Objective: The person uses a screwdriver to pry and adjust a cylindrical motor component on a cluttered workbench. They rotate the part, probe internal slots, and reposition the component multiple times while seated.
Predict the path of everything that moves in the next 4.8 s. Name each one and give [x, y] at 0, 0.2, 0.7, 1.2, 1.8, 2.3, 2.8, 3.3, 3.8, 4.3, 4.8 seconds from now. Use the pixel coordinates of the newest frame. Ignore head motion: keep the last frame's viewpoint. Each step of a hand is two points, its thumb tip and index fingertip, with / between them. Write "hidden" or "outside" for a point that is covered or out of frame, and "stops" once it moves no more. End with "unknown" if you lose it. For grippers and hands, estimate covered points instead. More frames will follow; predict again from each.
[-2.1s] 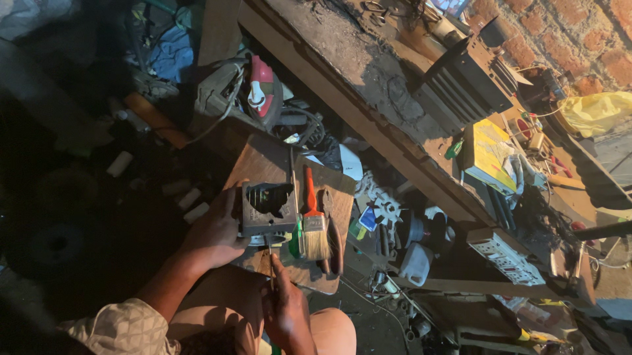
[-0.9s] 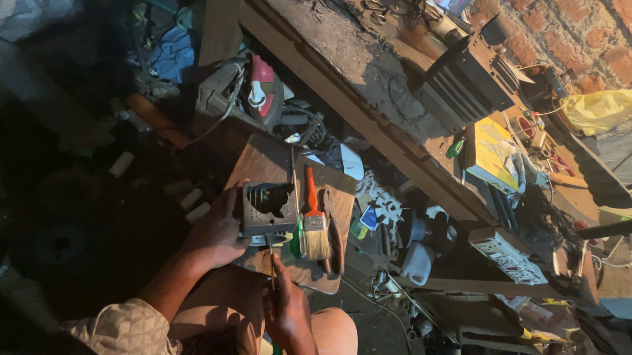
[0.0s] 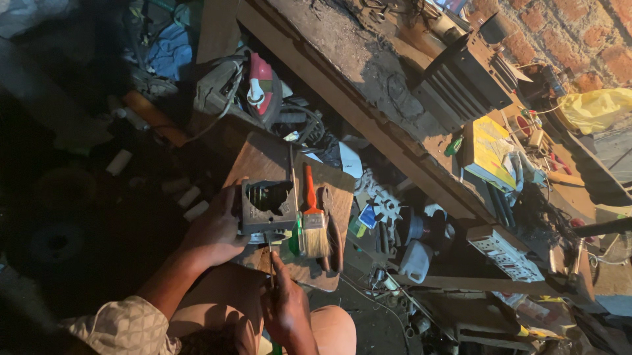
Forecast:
right hand: [266, 292]/[277, 252] [265, 292]/[278, 252] [262, 318]/[273, 279] [269, 324]/[273, 290] [262, 323]/[270, 289] [297, 297]/[301, 277] [278, 301]/[285, 279] [264, 311]/[279, 271] [261, 310]/[278, 269] [255, 311]/[277, 268] [255, 311]/[278, 268]

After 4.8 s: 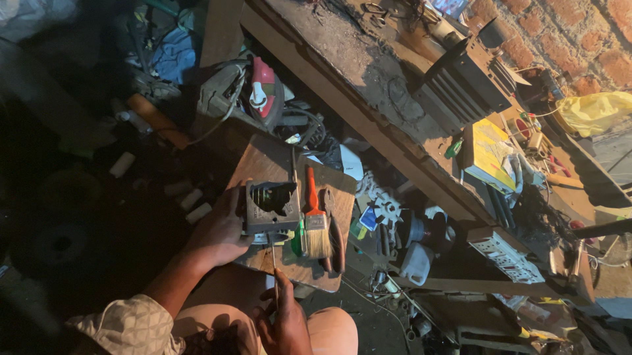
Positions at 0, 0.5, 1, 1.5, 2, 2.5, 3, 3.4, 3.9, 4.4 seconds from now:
finned cylindrical motor housing: [273, 210] [272, 210] [273, 210] [272, 210] [272, 211] [273, 211] [274, 212] [272, 215] [269, 228] [270, 239]
left hand: [254, 234]/[247, 179] [256, 232]/[251, 181] [253, 232]/[250, 181] [253, 233]/[252, 183] [252, 234]/[246, 181] [254, 246]/[245, 190] [253, 238]/[254, 191] [258, 246]/[256, 185] [258, 210]/[258, 194] [254, 188]/[259, 197]
right hand: [258, 312]/[280, 269] [258, 313]/[280, 269] [257, 312]/[280, 269] [258, 314]/[280, 269] [259, 317]/[280, 270] [282, 316]/[287, 276] [274, 312]/[281, 274] [269, 305]/[281, 274] [265, 308]/[280, 274] [262, 305]/[277, 274]

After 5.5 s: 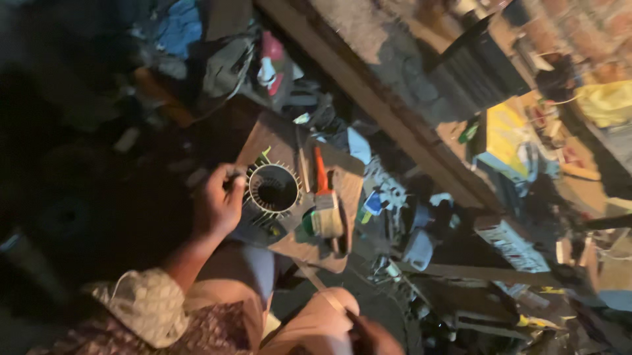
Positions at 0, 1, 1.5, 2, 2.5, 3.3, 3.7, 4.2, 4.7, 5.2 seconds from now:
finned cylindrical motor housing: [271, 193] [272, 211] [274, 214] [273, 217] [271, 208] stops
long green-handled screwdriver: [326, 294] [359, 233] [348, 223] [331, 184] [350, 210] [336, 210] [309, 195] [368, 252] [398, 276] [336, 279]
left hand: [237, 171]/[236, 169] [253, 176]/[256, 169] [250, 179]/[256, 171] [250, 180]/[250, 169] [254, 170]/[261, 161] [256, 167]/[260, 161] [256, 166]/[260, 158] [257, 166]/[262, 170] [257, 180]/[253, 176] [256, 181]/[259, 178]
right hand: [349, 332]/[346, 308] [538, 292]/[498, 264] [471, 240]/[409, 235] [340, 187]/[317, 184] [350, 202]/[332, 197] [348, 215]/[326, 201] [341, 208]/[319, 199] [412, 274]/[378, 250] [433, 291]/[410, 264] [345, 286]/[341, 273]

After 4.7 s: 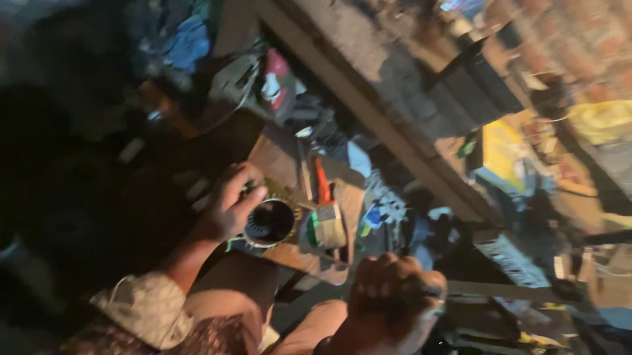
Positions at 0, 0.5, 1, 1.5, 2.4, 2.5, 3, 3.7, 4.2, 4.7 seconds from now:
finned cylindrical motor housing: [270, 220] [272, 216] [275, 217] [272, 215] [260, 203] [263, 211] [273, 219] [274, 219] [272, 219] [266, 218]
long green-handled screwdriver: [400, 286] [338, 290] [326, 312] [316, 308] [310, 290] [325, 300] [316, 309] [306, 312] [296, 319] [288, 330]
left hand: [260, 191]/[256, 187] [260, 191]/[263, 189] [258, 196]/[263, 192] [255, 194]/[260, 191] [240, 187]/[251, 184] [242, 190]/[252, 185] [251, 201]/[258, 197] [251, 201]/[259, 197] [248, 201]/[258, 195] [236, 197]/[242, 192]
right hand: [435, 301]/[411, 274] [347, 297]/[343, 283] [308, 291]/[306, 279] [299, 286]/[297, 275] [314, 288]/[299, 282] [326, 295]/[312, 285] [308, 298]/[302, 284] [297, 295]/[294, 283] [289, 295]/[287, 283] [280, 299]/[286, 283]

